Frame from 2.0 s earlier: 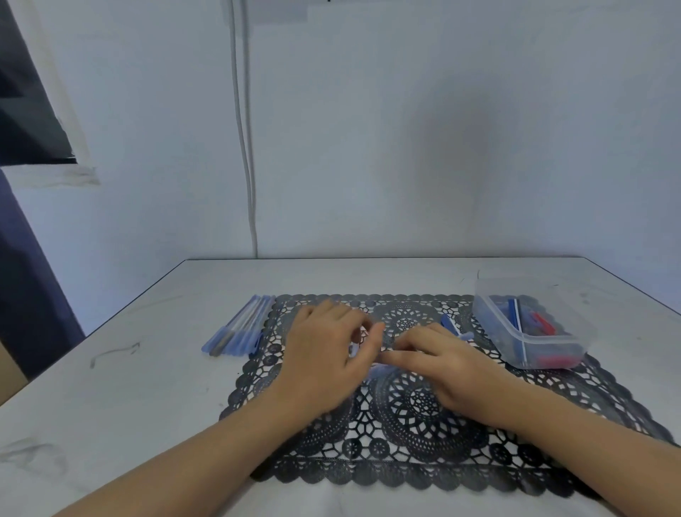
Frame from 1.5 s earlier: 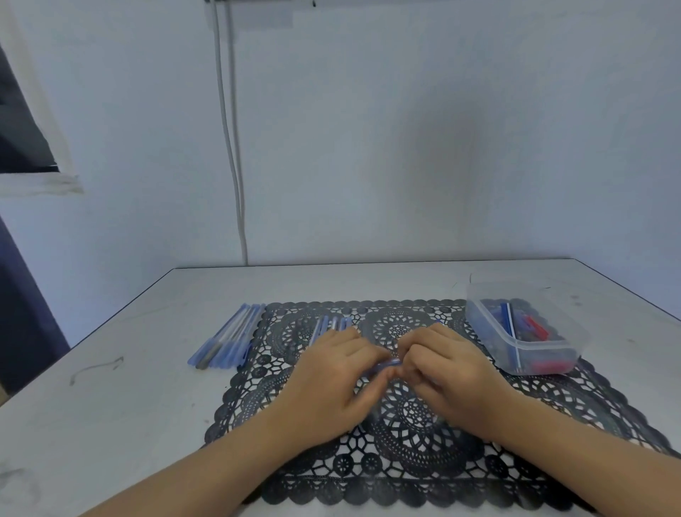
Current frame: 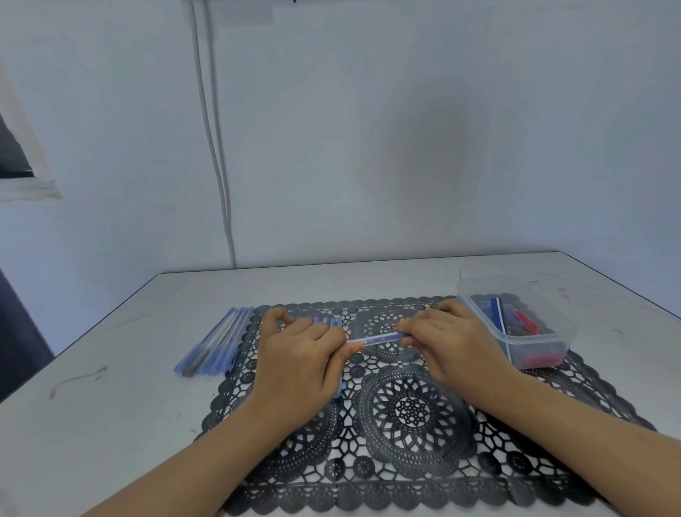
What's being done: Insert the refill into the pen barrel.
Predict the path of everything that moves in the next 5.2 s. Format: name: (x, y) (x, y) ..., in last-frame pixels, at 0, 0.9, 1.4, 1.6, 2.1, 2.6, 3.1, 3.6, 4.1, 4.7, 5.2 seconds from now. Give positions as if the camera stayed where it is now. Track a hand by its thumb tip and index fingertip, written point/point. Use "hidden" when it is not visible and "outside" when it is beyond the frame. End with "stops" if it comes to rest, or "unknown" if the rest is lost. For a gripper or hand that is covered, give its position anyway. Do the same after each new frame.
left hand: (349, 330)/(336, 349) (349, 330)/(329, 360) (348, 331)/(325, 361) (350, 333)/(322, 361) (350, 334)/(321, 361) (349, 333)/(321, 359) (352, 333)/(323, 358) (351, 331)/(322, 355) (353, 331)/(325, 355) (346, 329)/(318, 354) (345, 330)/(318, 354)
right hand: (406, 333)/(396, 330) (401, 338)/(390, 330) (403, 333)/(399, 328) (399, 341)/(396, 336) (398, 339)/(382, 318) (397, 339)/(386, 322) (393, 348)/(386, 329) (398, 341)/(387, 324) (398, 340)/(389, 323) (396, 336)/(385, 321) (400, 337)/(386, 332)

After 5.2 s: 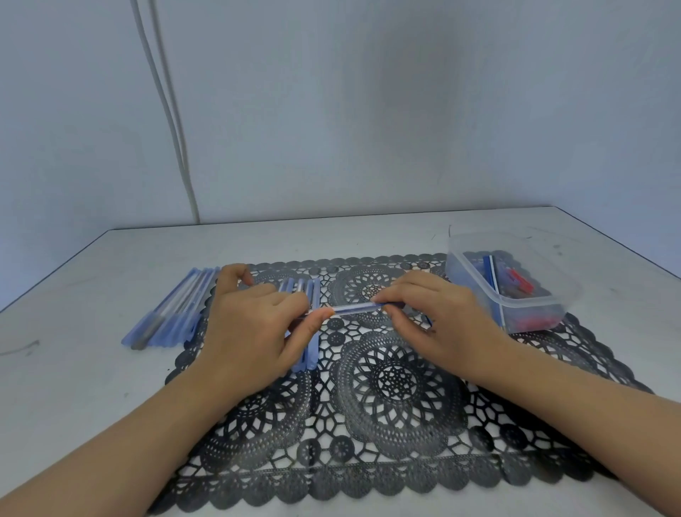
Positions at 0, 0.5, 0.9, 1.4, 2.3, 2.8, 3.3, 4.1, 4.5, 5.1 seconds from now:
translucent blue pen barrel: (328, 311) (325, 312) (323, 309) (325, 310) (313, 295) (314, 296) (326, 308) (321, 303) (316, 298) (316, 299)
small blue pen tip cap: hidden hidden hidden hidden (397, 287) (389, 326) stops
blue ink refill: hidden hidden hidden hidden (323, 292) (324, 293) (335, 306) (341, 299) (391, 270) (435, 321)
left hand: (322, 295)/(290, 323) (320, 294)/(291, 324) (318, 291)/(290, 323) (322, 295)/(292, 322) (307, 280)/(283, 316) (308, 280)/(284, 316) (322, 291)/(293, 323) (317, 287)/(287, 321) (312, 281)/(285, 318) (312, 284)/(287, 320)
right hand: (387, 303)/(369, 296) (384, 300)/(369, 293) (383, 297)/(366, 285) (385, 299)/(368, 286) (395, 289)/(393, 280) (386, 328)/(369, 317) (388, 303)/(366, 280) (401, 284)/(390, 279) (449, 248)/(437, 247) (439, 276)/(429, 288)

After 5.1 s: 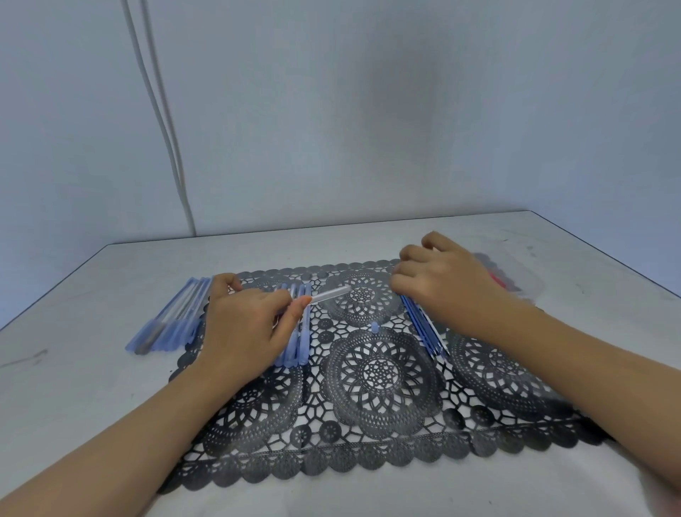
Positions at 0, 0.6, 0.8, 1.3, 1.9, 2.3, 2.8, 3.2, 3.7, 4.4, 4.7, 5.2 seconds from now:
blue ink refill: hidden hidden hidden hidden hidden hidden (456, 239) (436, 207) (399, 260) (396, 275) (394, 281) (398, 279)
right hand: (419, 277)/(409, 288) (433, 319)/(421, 322) (435, 326)/(423, 323) (436, 241)/(416, 241) (470, 283)/(463, 278) (472, 281)/(464, 279) (456, 241)/(436, 242) (447, 215)/(414, 202) (397, 265)/(386, 255) (399, 286)/(345, 265) (394, 277)/(351, 269) (403, 279)/(356, 268)

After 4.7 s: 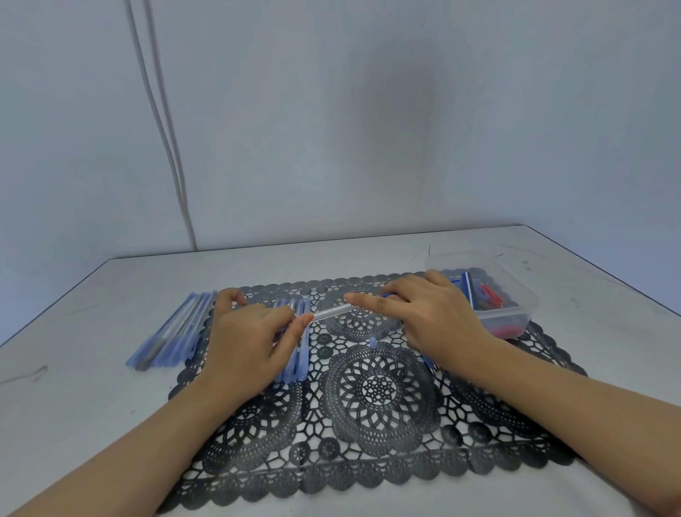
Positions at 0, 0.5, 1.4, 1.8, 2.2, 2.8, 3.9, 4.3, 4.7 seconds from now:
blue ink refill: (392, 296) (395, 295) (385, 298) (376, 297) (355, 306) (324, 314) (323, 322) (318, 315) (319, 315)
right hand: (391, 292)/(350, 285) (400, 295)/(354, 284) (383, 298)/(366, 291) (377, 296)/(380, 287) (379, 298)/(373, 289) (393, 301)/(357, 287) (377, 303)/(364, 296) (361, 344)/(350, 328) (370, 334)/(361, 335)

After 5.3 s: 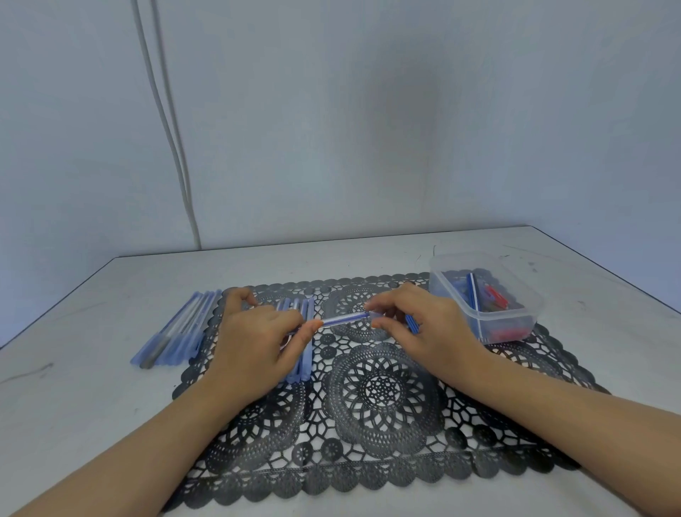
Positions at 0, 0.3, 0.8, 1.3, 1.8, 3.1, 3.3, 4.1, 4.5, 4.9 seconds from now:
translucent blue pen barrel: (318, 323) (320, 326) (320, 327) (322, 329) (322, 328) (324, 332) (322, 328) (325, 332) (327, 337) (329, 340)
left hand: (313, 311)/(292, 338) (316, 317)/(295, 340) (317, 317)/(296, 339) (317, 318)/(298, 341) (316, 316)/(297, 338) (319, 317)/(302, 341) (317, 316)/(302, 339) (320, 319)/(301, 341) (323, 324)/(296, 354) (323, 326)/(299, 353)
right hand: (373, 317)/(364, 302) (373, 316)/(363, 307) (372, 319)/(360, 308) (375, 310)/(360, 298) (373, 313)/(373, 314) (370, 316)/(371, 322) (365, 322)/(360, 312) (371, 320)/(372, 327) (368, 332)/(369, 321) (370, 325)/(384, 339)

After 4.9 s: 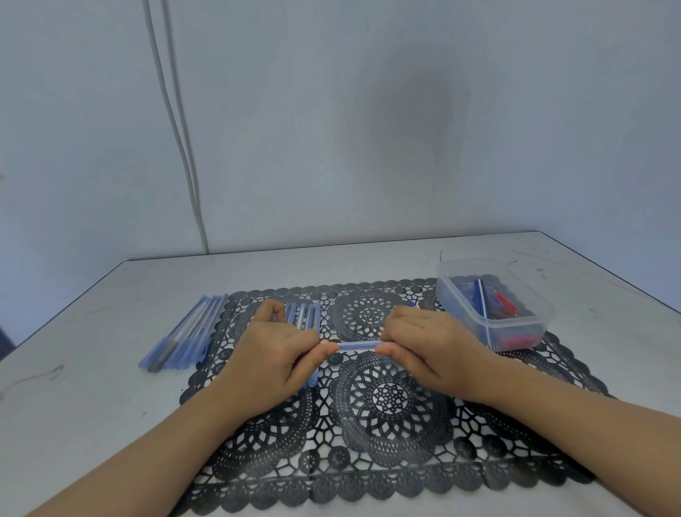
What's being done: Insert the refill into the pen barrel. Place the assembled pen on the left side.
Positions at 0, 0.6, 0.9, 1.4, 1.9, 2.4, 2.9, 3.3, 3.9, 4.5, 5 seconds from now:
translucent blue pen barrel: (336, 346) (338, 345) (325, 343) (316, 340) (270, 327) (168, 286) (164, 329) (162, 332) (155, 337) stops
translucent blue pen: (315, 345) (315, 345) (315, 345) (315, 345) (315, 345) (315, 345) (314, 346) (316, 348) (340, 348) (351, 325) (330, 305)
left hand: (331, 332)/(306, 359) (331, 332)/(305, 357) (338, 336)/(305, 346) (333, 330)/(301, 337) (287, 310)/(265, 314) (177, 291)/(182, 282) (162, 327)/(171, 331) (162, 328)/(169, 332) (161, 322)/(161, 338) (260, 301)/(264, 294) (331, 331)/(326, 314)
right hand: (377, 332)/(392, 346) (377, 327)/(399, 351) (373, 310)/(412, 352) (373, 313)/(382, 345) (325, 300)/(333, 322) (308, 330)/(302, 325) (307, 332)/(306, 331) (307, 337)/(308, 338) (329, 342)/(334, 345) (344, 323)/(327, 253) (342, 278)/(343, 261)

